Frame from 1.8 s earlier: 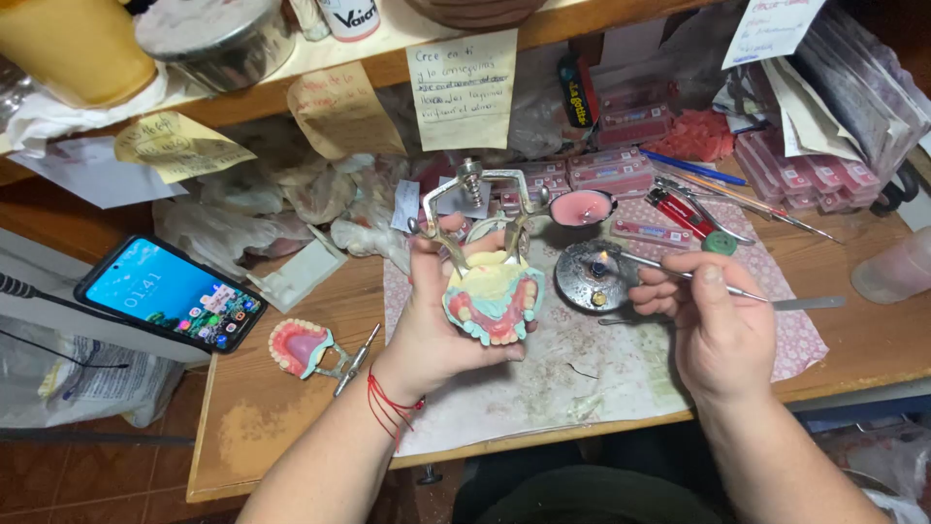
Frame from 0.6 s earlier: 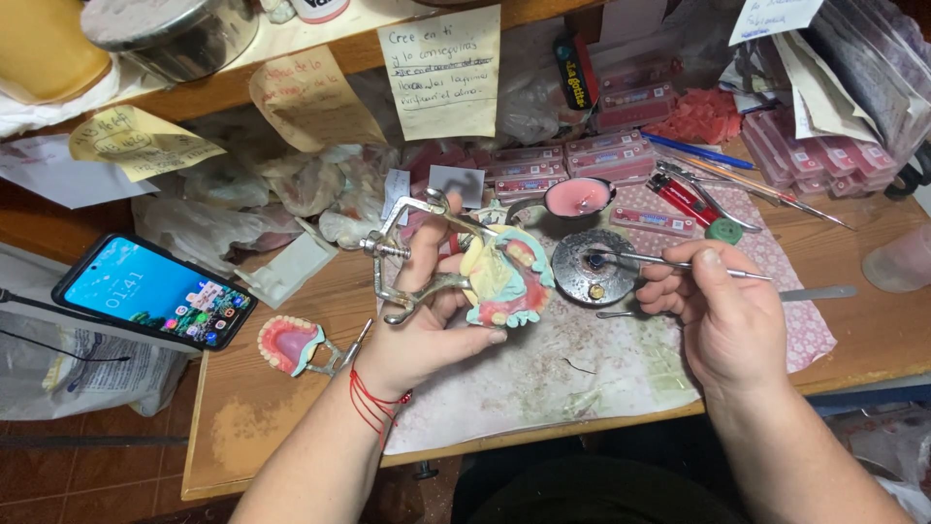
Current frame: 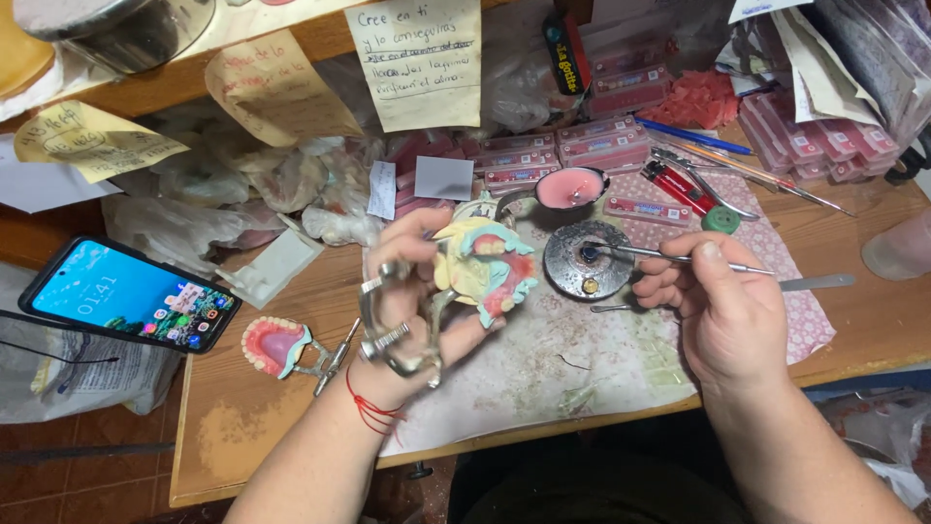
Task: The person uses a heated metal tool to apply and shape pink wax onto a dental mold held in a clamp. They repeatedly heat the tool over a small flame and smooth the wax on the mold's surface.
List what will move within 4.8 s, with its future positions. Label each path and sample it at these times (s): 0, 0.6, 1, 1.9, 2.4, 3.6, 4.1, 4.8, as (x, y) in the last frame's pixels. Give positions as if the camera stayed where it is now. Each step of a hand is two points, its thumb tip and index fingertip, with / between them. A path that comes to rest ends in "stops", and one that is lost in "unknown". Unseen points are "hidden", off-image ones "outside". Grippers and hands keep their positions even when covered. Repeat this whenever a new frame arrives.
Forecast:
slim metal wax spatula: (681, 259) (678, 262) (681, 264) (683, 262) (684, 191) (674, 196) (674, 199) (665, 205)
left hand: (506, 318)/(433, 251) (492, 307)/(436, 275) (494, 306)/(441, 275) (490, 299)/(436, 279) (491, 303)/(424, 270) (497, 311)/(436, 272) stops
right hand: (702, 245)/(670, 247) (700, 249)/(664, 251) (701, 250)/(669, 252) (699, 251)/(669, 251) (710, 180)/(682, 181) (695, 185)/(672, 189) (699, 186)/(672, 192) (689, 195)/(662, 199)

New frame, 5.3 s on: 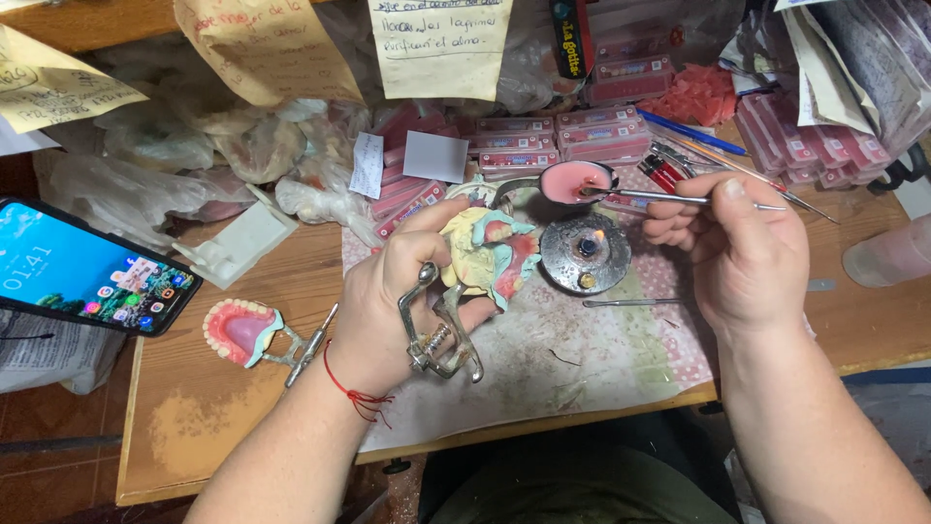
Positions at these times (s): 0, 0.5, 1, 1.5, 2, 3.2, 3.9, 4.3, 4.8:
slim metal wax spatula: (684, 199) (685, 197) (676, 206) (676, 207) (643, 276) (637, 295) (633, 286) (629, 288) (638, 289)
right hand: (724, 179)/(684, 189) (720, 185)/(683, 189) (709, 193)/(673, 197) (713, 195)/(672, 194) (688, 272)/(650, 266) (669, 304)/(634, 294) (666, 298)/(633, 281) (661, 305)/(628, 284) (672, 302)/(636, 288)

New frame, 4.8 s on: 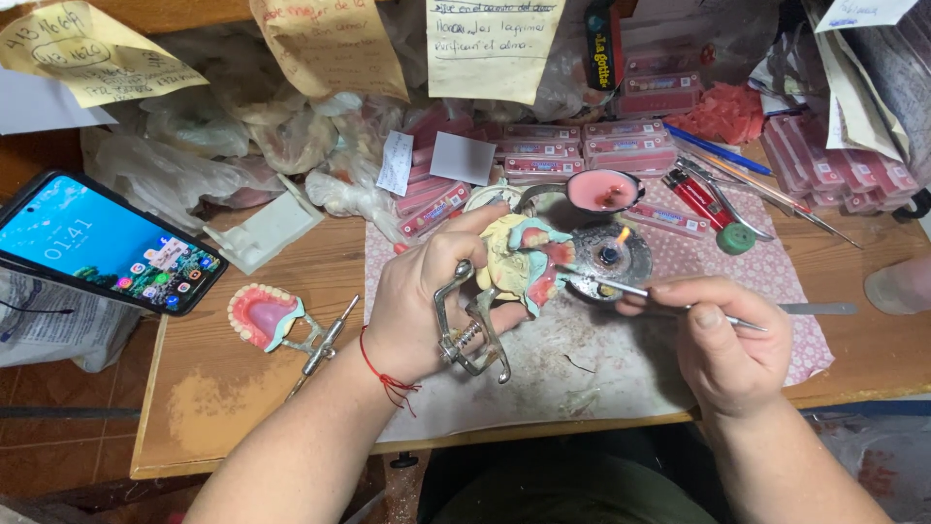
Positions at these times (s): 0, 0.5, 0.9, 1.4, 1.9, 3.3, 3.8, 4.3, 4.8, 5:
slim metal wax spatula: (662, 298) (693, 265) (705, 216) (697, 219) (698, 232) (672, 296) (675, 300) (677, 302) (666, 316) (655, 315)
right hand: (696, 313)/(660, 297) (737, 282)/(706, 266) (737, 211)/(706, 207) (733, 209)/(695, 209) (743, 222)/(701, 223) (705, 294)/(671, 289) (709, 307)/(673, 297) (710, 315)/(679, 302) (696, 331)/(664, 314) (687, 332)/(653, 313)

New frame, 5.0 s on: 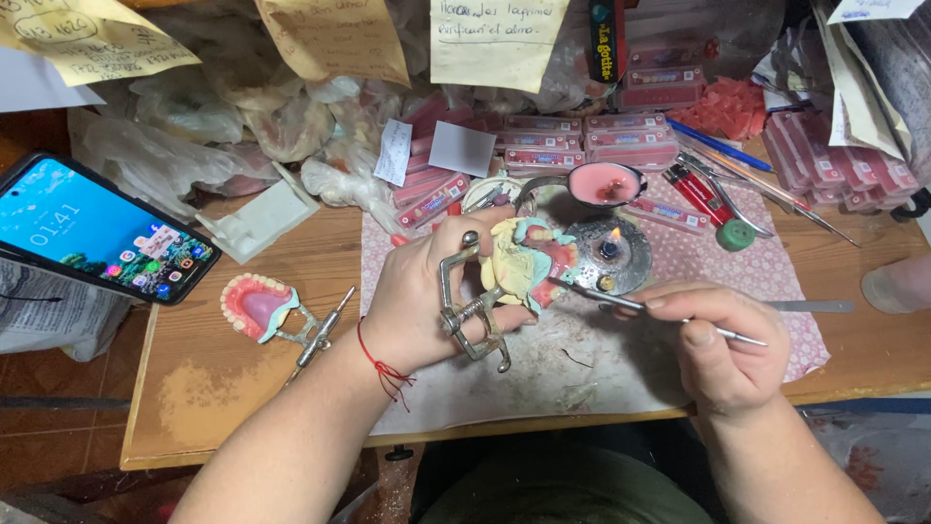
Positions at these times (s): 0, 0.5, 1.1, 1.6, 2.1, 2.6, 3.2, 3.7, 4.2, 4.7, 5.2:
yellow and blue dental mold in metal clamp: (512, 269) (512, 270) (509, 266) (507, 252) (507, 248) (502, 243) (507, 253) stops
slim metal wax spatula: (658, 310) (651, 293) (677, 299) (710, 255) (711, 259) (712, 261) (708, 216) (695, 218) (698, 218) stops
left hand: (529, 320)/(485, 244) (528, 318)/(490, 241) (526, 313)/(485, 250) (528, 290)/(474, 236) (527, 283)/(472, 249) (516, 277)/(474, 242) (528, 291)/(474, 248) stops
right hand: (690, 328)/(656, 308) (687, 314)/(654, 296) (718, 325)/(668, 301) (727, 242)/(703, 245) (727, 244)/(694, 249) (725, 249)/(697, 251) (734, 207)/(701, 204) (724, 210)/(687, 209) (728, 212)/(692, 207) (734, 210)/(696, 204) (737, 212)/(702, 206)

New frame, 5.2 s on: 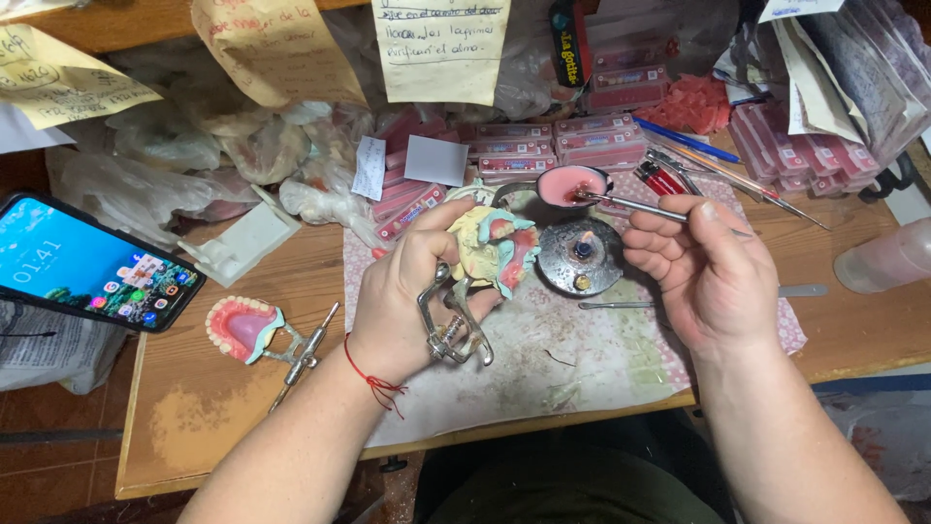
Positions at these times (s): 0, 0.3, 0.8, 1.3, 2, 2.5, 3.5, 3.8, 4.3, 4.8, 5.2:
yellow and blue dental mold in metal clamp: (477, 261) (477, 261) (477, 263) (480, 262) (488, 267) (487, 267) (484, 263) (483, 264) (484, 265) (490, 268) (493, 271)
slim metal wax spatula: (666, 214) (682, 219) (671, 242) (670, 253) (612, 306) (641, 281) (675, 259) (678, 261) (677, 262) (662, 279) (613, 312)
left hand: (501, 296)/(448, 258) (497, 297)/(448, 258) (499, 296)/(449, 260) (499, 298)/(450, 266) (501, 302)/(462, 266) (500, 298)/(458, 266) (501, 303)/(458, 263) (501, 301)/(459, 264) (504, 300)/(459, 264) (506, 304)/(463, 271) (501, 303)/(465, 273)
right hand: (697, 207)/(665, 203) (710, 211)/(677, 208) (707, 235)/(677, 231) (700, 242)/(671, 242) (633, 315)/(601, 303) (677, 284)/(639, 273) (684, 250)/(664, 248) (685, 250)/(660, 250) (685, 252)/(661, 250) (677, 279)/(648, 268) (628, 317)/(594, 310)

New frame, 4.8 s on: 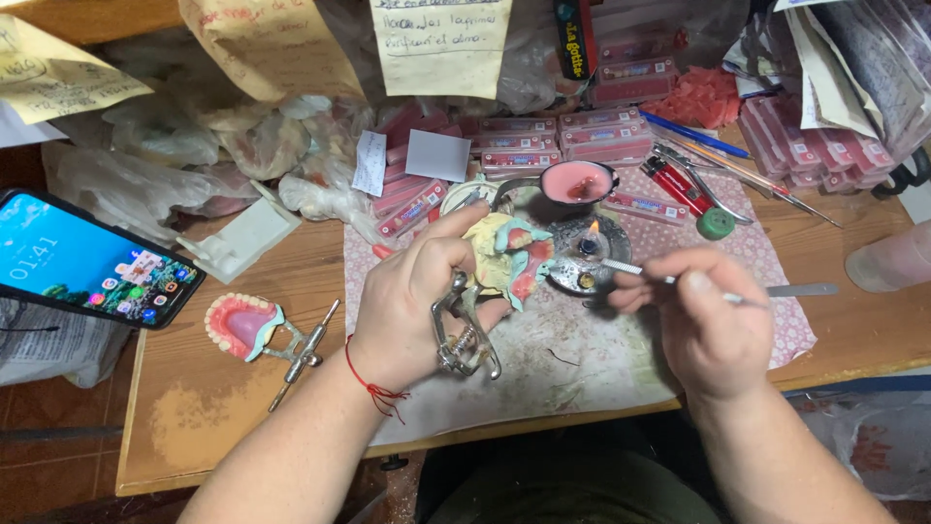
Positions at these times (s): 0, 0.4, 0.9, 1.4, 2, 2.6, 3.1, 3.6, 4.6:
slim metal wax spatula: (669, 279) (618, 313) (617, 315) (619, 308) (622, 308) (620, 322) (622, 325) stops
right hand: (685, 280)/(654, 269) (634, 319)/(599, 311) (627, 321)/(598, 310) (629, 315)/(601, 302) (633, 315)/(604, 300) (634, 331)/(602, 315) (636, 334)/(603, 321) (634, 338)/(602, 324) (643, 353)/(608, 326)

